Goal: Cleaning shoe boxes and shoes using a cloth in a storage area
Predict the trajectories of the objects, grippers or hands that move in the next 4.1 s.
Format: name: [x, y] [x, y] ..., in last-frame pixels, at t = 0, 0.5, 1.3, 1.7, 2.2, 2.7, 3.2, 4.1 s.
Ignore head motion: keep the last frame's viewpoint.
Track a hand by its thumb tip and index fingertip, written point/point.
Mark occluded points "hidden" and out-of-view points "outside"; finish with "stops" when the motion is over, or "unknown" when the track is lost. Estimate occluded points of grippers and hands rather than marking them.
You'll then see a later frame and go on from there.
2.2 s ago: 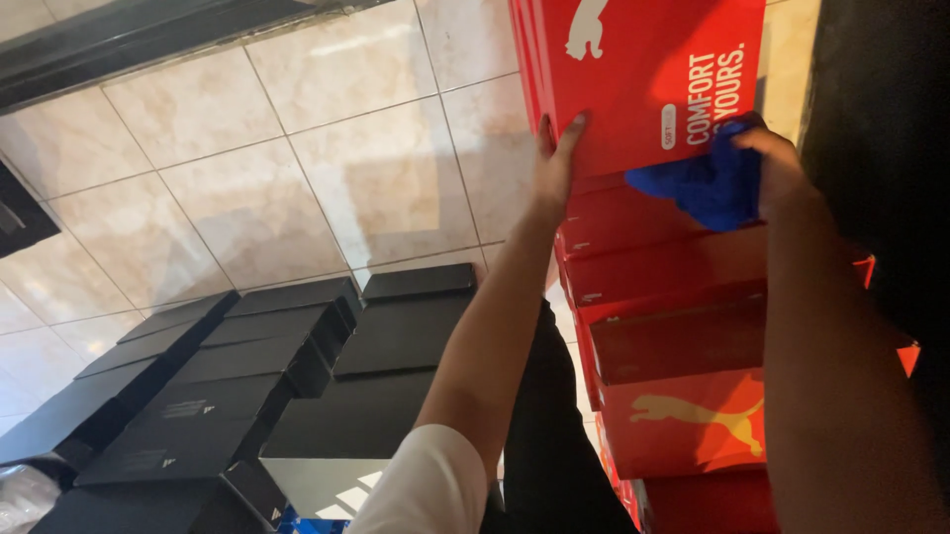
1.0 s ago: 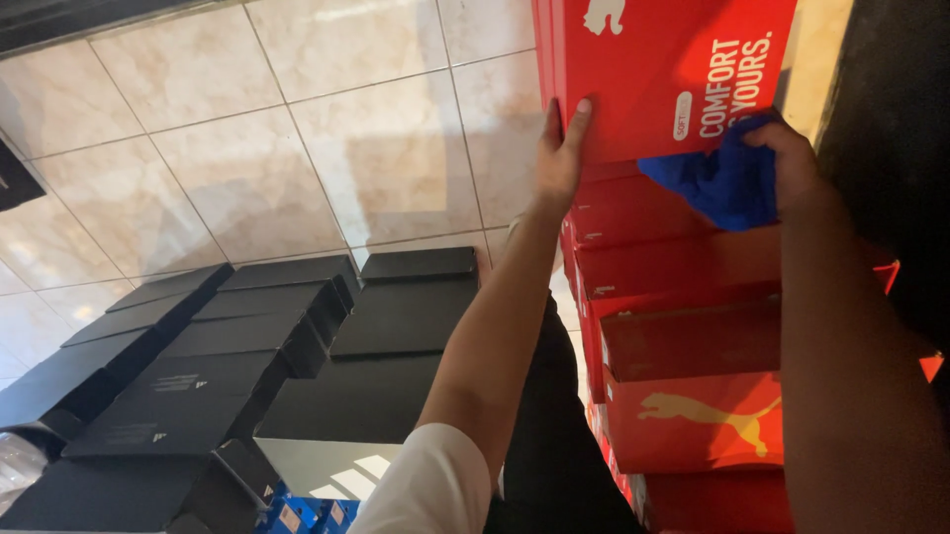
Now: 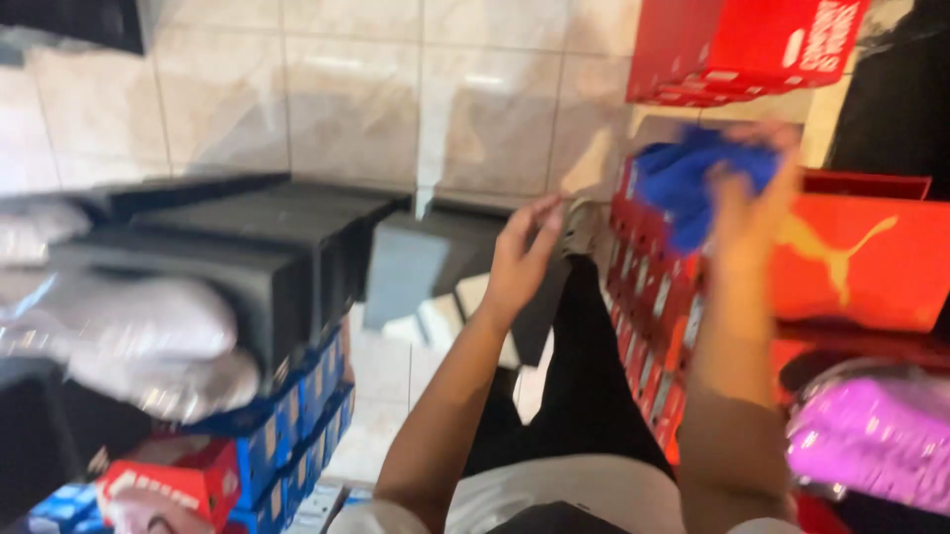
blue cloth: [695, 178] [405, 414] [435, 475] outside [296, 518] [188, 490] outside outside
pink and white Nike sneaker: [148, 512] [148, 512] [148, 512] [148, 512] [148, 512] [152, 516] [163, 523] outside
left hand: [556, 219]/[561, 198] [392, 414]/[388, 396] [411, 474]/[413, 464] outside outside outside outside outside
right hand: [722, 172]/[759, 133] [417, 441]/[405, 393] [445, 486]/[425, 445] outside/[334, 489] [287, 508]/[276, 485] [172, 484]/[165, 467] outside outside

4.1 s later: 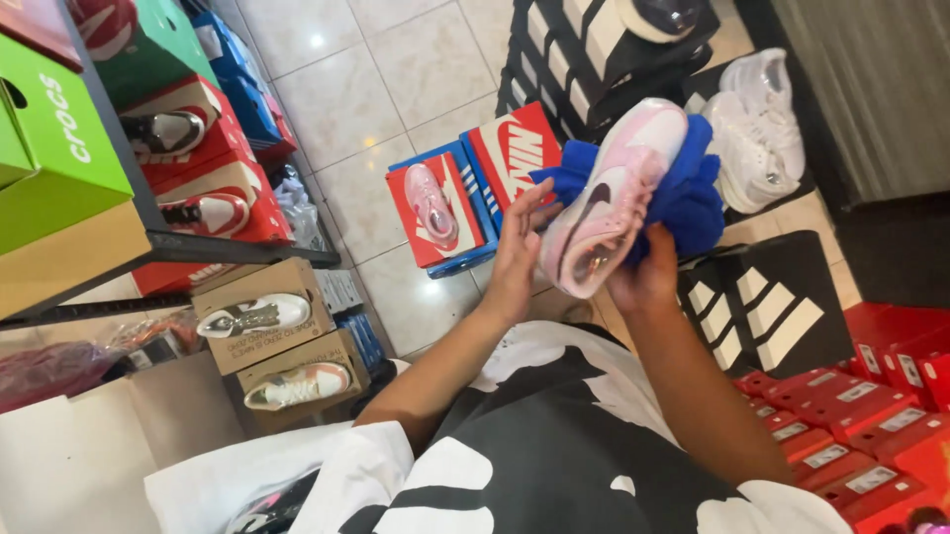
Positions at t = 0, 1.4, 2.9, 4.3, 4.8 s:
blue cloth: [683, 193] [813, 178] [668, 271] [745, 206] [767, 242]
pink and white Nike sneaker: [616, 196] [712, 202] [726, 137] [653, 221] [713, 165]
left hand: [531, 238]/[541, 189] [689, 244]/[674, 205] [655, 234]/[677, 198] [698, 254]/[649, 180] [748, 238]/[690, 170]
right hand: [655, 217]/[631, 201] [782, 197]/[745, 178] [676, 238]/[667, 240] [724, 252]/[705, 231] [691, 272]/[704, 238]

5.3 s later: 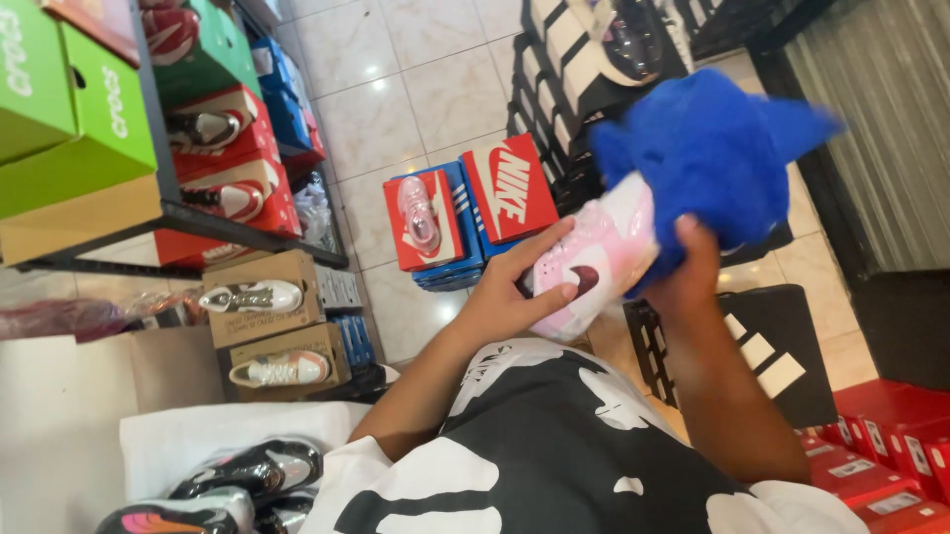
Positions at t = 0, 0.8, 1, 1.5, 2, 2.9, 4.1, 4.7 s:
blue cloth: [710, 156] [563, 192] [546, 215] [540, 182] [479, 270] outside [219, 480] [290, 387]
pink and white Nike sneaker: [597, 260] [510, 274] [487, 284] [510, 273] [488, 353] outside outside outside
plastic-wrapped pair of black sneakers with pink-orange stripe: [175, 518] [175, 518] [175, 518] [175, 518] [175, 518] [175, 518] outside [223, 478]
left hand: [576, 293]/[566, 220] [482, 292]/[494, 239] [448, 288]/[477, 241] [456, 317]/[448, 256] [462, 411]/[439, 381] outside outside [257, 527]/[265, 484]
right hand: [671, 218]/[655, 209] [588, 200]/[566, 208] [555, 230]/[539, 233] [575, 225]/[554, 222] [527, 297]/[492, 304] outside [203, 481]/[204, 446] [302, 404]/[284, 373]

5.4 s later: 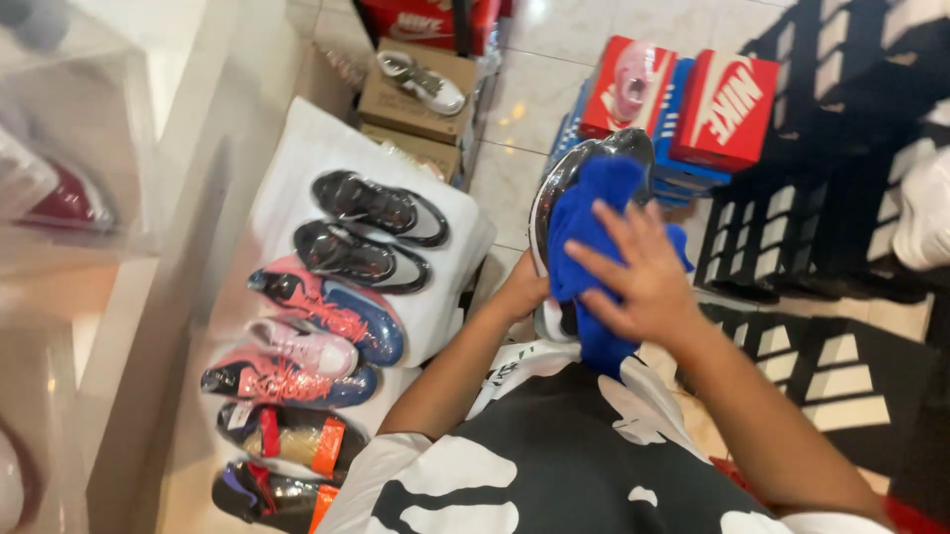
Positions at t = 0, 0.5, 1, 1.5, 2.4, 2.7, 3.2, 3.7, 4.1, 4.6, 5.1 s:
blue cloth: [598, 252] [792, 265] outside [925, 279] outside outside [923, 268] [911, 259] [905, 283] [885, 269] [934, 235]
plastic-wrapped pair of black sneakers with pink-orange stripe: [579, 193] [852, 181] outside [914, 185] outside outside [895, 175] [867, 177] [851, 175] [931, 169] outside
left hand: [580, 287]/[578, 258] [757, 306]/[748, 281] [833, 324]/[833, 287] [816, 255]/[824, 233] [900, 152]/[898, 121] [902, 185]/[906, 150] [807, 208]/[832, 176] [726, 204]/[762, 178] [734, 201]/[778, 175] [760, 198]/[812, 172] [921, 219]/outside
right hand: [591, 284]/[580, 236] [766, 271]/[778, 224] outside [872, 306]/[910, 262] outside outside [895, 340]/outside [928, 297]/outside [903, 305]/outside [856, 307]/[931, 250] [920, 287]/outside

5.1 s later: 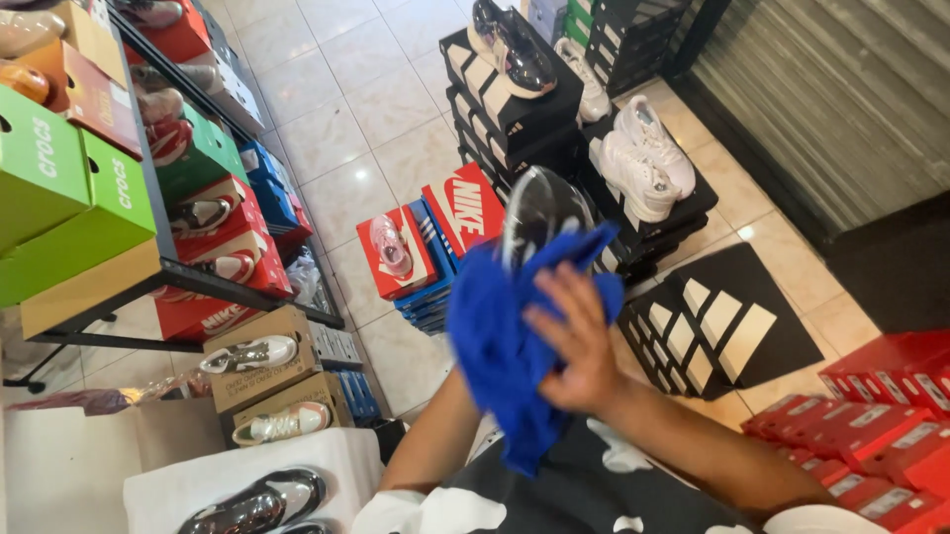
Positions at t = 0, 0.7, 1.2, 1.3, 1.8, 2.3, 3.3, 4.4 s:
blue cloth: [512, 338] [645, 381] [831, 494] [884, 506] outside outside outside outside
plastic-wrapped pair of black sneakers with pink-orange stripe: [543, 230] [620, 291] [866, 373] [938, 387] outside outside outside outside
left hand: [512, 320]/[547, 253] [563, 305]/[574, 244] [827, 389]/[817, 302] [913, 402]/[897, 318] outside outside outside [921, 379]/[925, 372]
right hand: [538, 373]/[538, 302] [605, 372]/[627, 319] [830, 451]/[833, 421] [876, 468]/[872, 439] outside outside outside outside

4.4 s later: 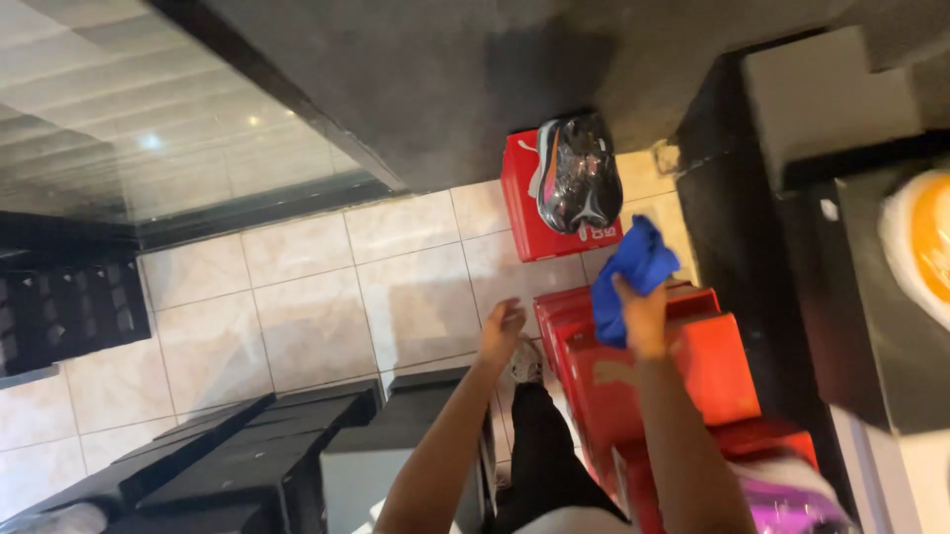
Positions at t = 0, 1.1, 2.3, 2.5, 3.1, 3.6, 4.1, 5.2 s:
blue cloth: [631, 277] outside outside outside outside outside outside outside
left hand: [522, 315]/[518, 299] outside outside outside outside outside outside outside
right hand: [608, 272]/[634, 262] outside outside outside outside outside outside outside

